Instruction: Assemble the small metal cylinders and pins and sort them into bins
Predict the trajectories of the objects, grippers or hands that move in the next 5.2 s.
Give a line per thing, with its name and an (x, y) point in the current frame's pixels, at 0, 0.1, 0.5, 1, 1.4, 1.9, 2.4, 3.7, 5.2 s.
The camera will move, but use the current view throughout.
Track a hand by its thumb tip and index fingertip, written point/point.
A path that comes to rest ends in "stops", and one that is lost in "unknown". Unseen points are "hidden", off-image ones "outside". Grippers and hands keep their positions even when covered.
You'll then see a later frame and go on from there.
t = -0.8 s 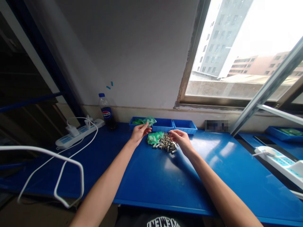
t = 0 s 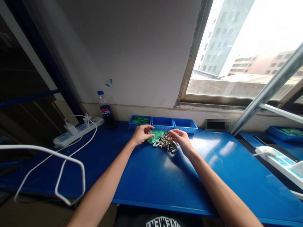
small green plastic bag: (155, 135) (156, 134) (162, 133) (143, 120) (141, 121) hidden hidden hidden hidden
small green plastic bag: hidden hidden hidden (155, 135) (155, 135) (155, 135) (155, 135) (157, 124) (157, 126)
left hand: (156, 136)/(154, 129) (157, 134)/(155, 129) (162, 136)/(159, 134) (148, 121)/(149, 127) (155, 135)/(151, 131) (149, 128)/(147, 125) (149, 129)/(149, 124) (149, 123)/(149, 127) (153, 125)/(155, 124)
right hand: (170, 131)/(169, 133) (168, 132)/(167, 133) (167, 135)/(166, 136) (170, 131)/(169, 133) (169, 132)/(168, 134) (169, 132)/(168, 134) (169, 132)/(168, 134) (162, 125)/(163, 126) (165, 131)/(166, 125)

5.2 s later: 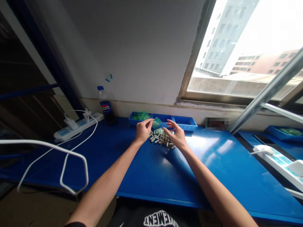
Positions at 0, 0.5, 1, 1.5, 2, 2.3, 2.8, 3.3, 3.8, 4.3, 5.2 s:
small green plastic bag: (157, 122) (159, 126) (142, 117) (143, 116) hidden hidden hidden hidden hidden hidden hidden
small clear greenish plastic bag: (159, 132) (159, 132) (159, 132) (159, 132) (158, 131) (158, 125) (156, 123) (144, 117) (144, 117) (145, 116) hidden
left hand: (153, 121)/(155, 120) (159, 128)/(157, 130) (139, 118)/(140, 120) (156, 130)/(158, 126) (156, 128)/(160, 128) (155, 123)/(156, 122) (150, 120)/(150, 120) (141, 123)/(142, 124) (145, 128)/(147, 127) (149, 133)/(150, 132) (153, 126)/(152, 123)
right hand: (165, 128)/(166, 121) (163, 127)/(162, 129) (163, 125)/(161, 128) (168, 124)/(166, 127) (168, 124)/(165, 127) (164, 126)/(164, 124) (158, 125)/(159, 125) (145, 120)/(145, 120) (148, 121)/(147, 121) (172, 126)/(169, 126) (169, 128)/(167, 122)

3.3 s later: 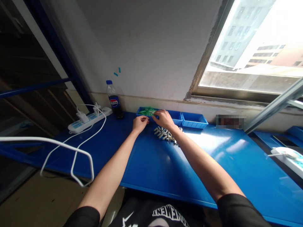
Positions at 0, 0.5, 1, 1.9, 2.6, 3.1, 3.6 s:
small metal cylinder with pin: hidden hidden hidden (160, 120) (167, 123) (168, 126) hidden
left hand: (149, 119)/(150, 119) (153, 123)/(154, 123) (157, 129)/(158, 128) (161, 123)/(160, 119) (166, 125)/(165, 122) (168, 129)/(166, 124) (162, 129)/(163, 126)
right hand: (153, 116)/(152, 116) (157, 117)/(155, 117) (182, 123)/(178, 123) (178, 125)/(176, 119) (170, 128)/(168, 123) (168, 130)/(167, 126) (172, 127)/(170, 125)

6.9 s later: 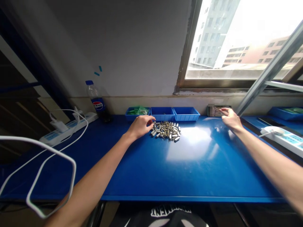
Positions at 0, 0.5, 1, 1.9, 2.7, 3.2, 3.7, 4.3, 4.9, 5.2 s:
left hand: (154, 124)/(156, 121) (153, 124)/(156, 121) (156, 124)/(158, 120) (156, 125)/(158, 123) (150, 130)/(154, 130) (150, 129)/(154, 130) (149, 129)/(152, 129) (155, 126)/(156, 124) (157, 124)/(156, 121) (158, 124)/(158, 120)
right hand: (224, 116)/(221, 109) (220, 119)/(221, 111) (219, 112)/(218, 107) (165, 118)/(165, 117) (204, 108)/(203, 104) unknown

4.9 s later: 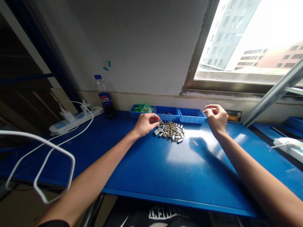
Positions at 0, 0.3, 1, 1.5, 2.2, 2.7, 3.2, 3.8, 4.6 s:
left hand: (161, 124)/(160, 121) (162, 124)/(162, 119) (154, 128)/(156, 127) (157, 125)/(158, 123) (166, 127)/(164, 123) (160, 125)/(163, 122) (155, 129)/(162, 128) (154, 127)/(159, 124) (162, 122)/(162, 115)
right hand: (208, 111)/(206, 108) (163, 118)/(163, 120) (173, 119)/(172, 115) (175, 122)/(171, 119) (165, 127)/(163, 124) (169, 123)/(168, 121) (173, 118)/(175, 107) (176, 120)/(173, 116) (170, 121)/(168, 119)

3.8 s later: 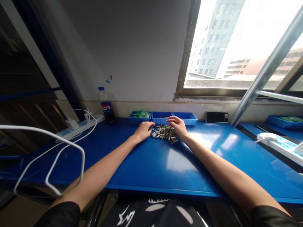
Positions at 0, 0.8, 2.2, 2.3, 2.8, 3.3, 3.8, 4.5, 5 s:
left hand: (151, 130)/(156, 127) (158, 124)/(158, 118) (154, 128)/(157, 125) (155, 127)/(157, 123) (161, 127)/(159, 120) (156, 130)/(155, 130) (155, 132)/(155, 132) (155, 129)/(153, 127) (161, 128)/(157, 124)
right hand: (170, 122)/(168, 119) (165, 123)/(163, 122) (170, 122)/(168, 117) (169, 123)/(167, 118) (161, 126)/(159, 124) (166, 122)/(164, 115) (168, 123)/(166, 118) (169, 123)/(166, 120) (160, 127)/(158, 125)

